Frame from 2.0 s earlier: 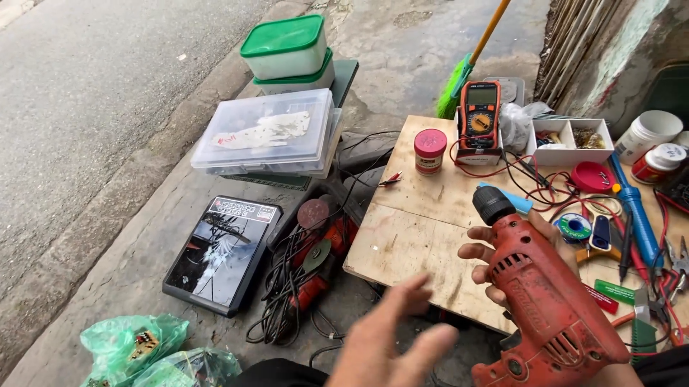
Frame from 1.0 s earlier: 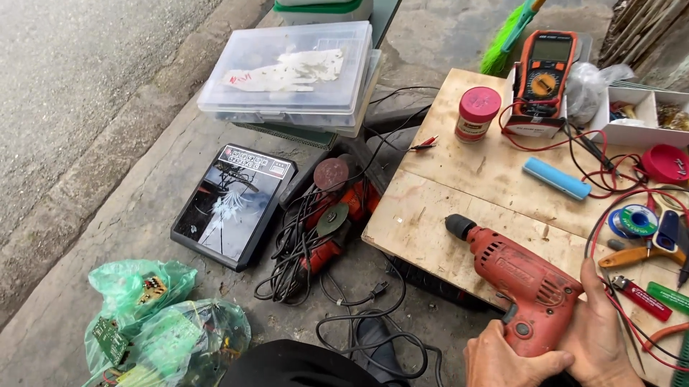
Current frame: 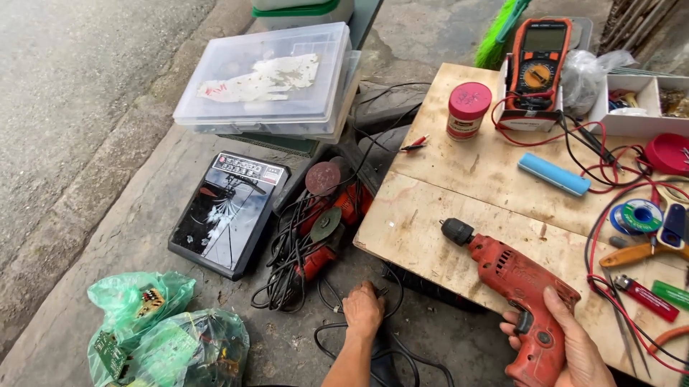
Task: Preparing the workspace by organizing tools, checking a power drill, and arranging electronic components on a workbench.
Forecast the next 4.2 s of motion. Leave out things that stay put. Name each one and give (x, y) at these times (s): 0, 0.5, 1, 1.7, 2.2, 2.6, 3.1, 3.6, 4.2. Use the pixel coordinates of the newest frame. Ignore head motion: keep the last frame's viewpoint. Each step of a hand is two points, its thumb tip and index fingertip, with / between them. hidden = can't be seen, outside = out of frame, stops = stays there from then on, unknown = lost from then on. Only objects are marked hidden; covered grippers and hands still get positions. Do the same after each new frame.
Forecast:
black power plug and cord: (377, 292) (390, 313) (398, 319) (409, 325) (404, 318) (409, 316) (407, 317) (411, 324) (412, 322)
black power strip: hidden hidden (402, 277) (413, 317) (410, 317) (411, 316) (408, 316) stops
left hand: (384, 299)/(371, 291) (410, 321)/(391, 312) (427, 310)/(431, 314) (424, 338)/(419, 329) (414, 324)/(405, 328) (421, 323)/(409, 323) (421, 324)/(408, 323) (424, 318)/(429, 324) (421, 319)/(427, 319)
right hand: (548, 287)/(511, 306) (553, 293)/(522, 297) (556, 292)/(527, 293) (554, 295)/(531, 295) (552, 305)/(524, 296) (554, 304)/(525, 294) (552, 302)/(524, 296) (549, 305)/(516, 308) (542, 299)/(512, 305)

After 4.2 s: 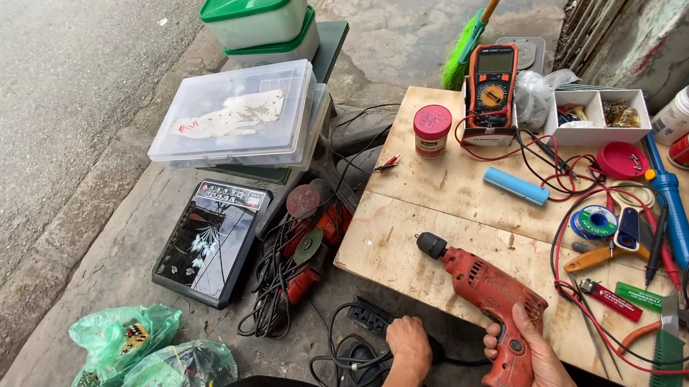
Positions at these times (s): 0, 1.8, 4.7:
black power strip: (393, 328) (375, 335) (375, 335)
left hand: (408, 331)/(415, 330) (410, 268)/(403, 237) (445, 278)/(440, 242)

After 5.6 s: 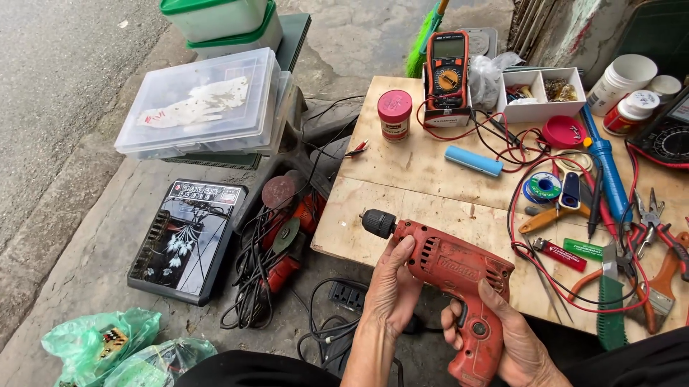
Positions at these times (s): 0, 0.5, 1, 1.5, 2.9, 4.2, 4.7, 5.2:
red power drill: (458, 274) (461, 269) (451, 271) (455, 259) (459, 245) (461, 245) stops
left hand: (411, 240)/(410, 229) (393, 231)/(399, 212) (381, 219)/(381, 236) (359, 232)/(379, 234) (379, 312)/(372, 315) unknown
right hand: (483, 282)/(447, 293) (488, 287)/(463, 315) (470, 292)/(443, 300) (471, 267)/(439, 265) (473, 259)/(460, 269) (479, 257)/(456, 276) (480, 257)/(454, 277) (483, 258)/(460, 278)

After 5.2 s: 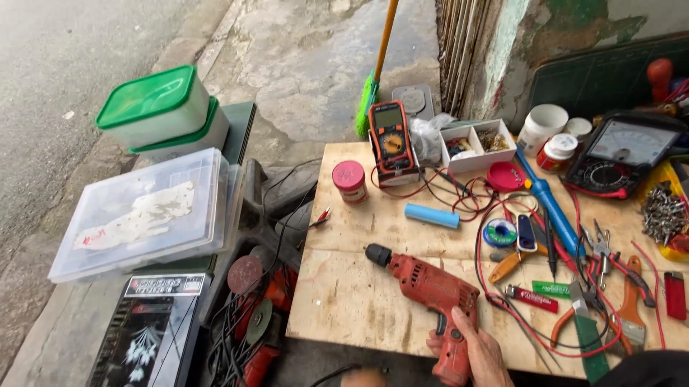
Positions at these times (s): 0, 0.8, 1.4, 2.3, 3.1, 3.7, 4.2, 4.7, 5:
red power drill: (436, 292) (405, 301) (387, 264) (380, 271) (380, 271) (380, 271) (380, 271) (390, 268) (394, 264)
green utility knife: (589, 339) (589, 339) (578, 323) outside (645, 254) stops
red lighter: (533, 299) (533, 299) (533, 299) (533, 299) (534, 296) (567, 290) (573, 295) stops
green lighter: (551, 289) (551, 289) (551, 289) (551, 289) (551, 289) (571, 275) (576, 279) stops
orange-handled cutting pliers: (587, 310) (587, 310) (587, 310) (587, 310) (587, 310) (600, 315) (606, 318) stops
red and black test leads: (494, 299) (494, 299) (494, 299) (494, 307) (512, 305) (542, 315) (522, 310) stops
left hand: (398, 381)/(381, 374) (413, 349)/(382, 301) (414, 300)/(381, 258) (520, 351)/(519, 308) (520, 321)/(524, 286) (554, 337)/(550, 294) (457, 284)/(442, 250) (409, 277)/(371, 252) (412, 276)/(374, 252)
right hand: (455, 301)/(439, 325) (460, 365)/(450, 364) (569, 347)/(592, 332) outside outside outside outside (607, 265)/(651, 235) (422, 230)/(418, 213)

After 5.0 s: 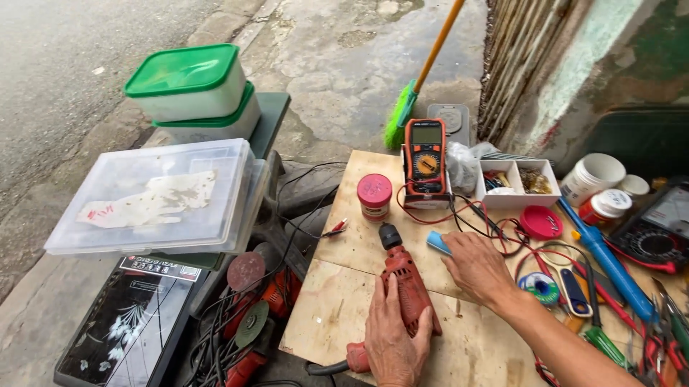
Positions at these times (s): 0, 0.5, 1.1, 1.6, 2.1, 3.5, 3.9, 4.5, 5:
light blue battery pack: (441, 244) (534, 283) (528, 288) (555, 186) (501, 164) (534, 333) (506, 327) (485, 359) (485, 359)
blue and green solder spool: (538, 289) (527, 289) (516, 289) (535, 193) (490, 179) (497, 175) stops
blue desoldering pump: (605, 258) (605, 258) (605, 258) (605, 258) (605, 258) (605, 258) (605, 258) (592, 250) (607, 235)
red and black test leads: (544, 371) (544, 371) (544, 371) (544, 371) hidden (552, 355) (549, 378) stops
right hand: (443, 261)/(442, 242) (515, 289)/(539, 267) (522, 302)/(524, 273) (533, 192)/(556, 178) (489, 176)/(505, 162) (519, 337)/(528, 320) (488, 337)/(491, 309) (609, 289)/(624, 266) (622, 266)/(619, 256)

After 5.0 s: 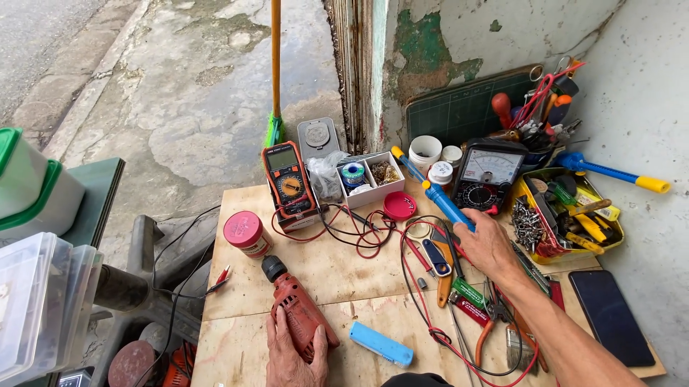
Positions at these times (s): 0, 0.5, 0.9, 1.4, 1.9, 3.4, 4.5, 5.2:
blue desoldering pump: (441, 200) (625, 196) (666, 114) (614, 152) stops
red lighter: (470, 310) (470, 310) (470, 310) (470, 310) (470, 310) (492, 311) (491, 300) (491, 300)
red and black test leads: (439, 335) (439, 335) (439, 335) (439, 335) (439, 323) (479, 302) (462, 302) (462, 302)
left hand: (323, 330)/(278, 309) (324, 332)/(278, 311) (324, 331)/(279, 312) (324, 332)/(278, 313) (323, 331)/(279, 310) (326, 330)/(280, 307) (322, 329)/(274, 301) (308, 292)/(270, 272)
right hand: (457, 222)/(458, 213) (569, 173)/(582, 160) (620, 113)/(633, 117) (656, 139)/(681, 129) (402, 318)/(398, 295) (462, 331)/(442, 298) unknown

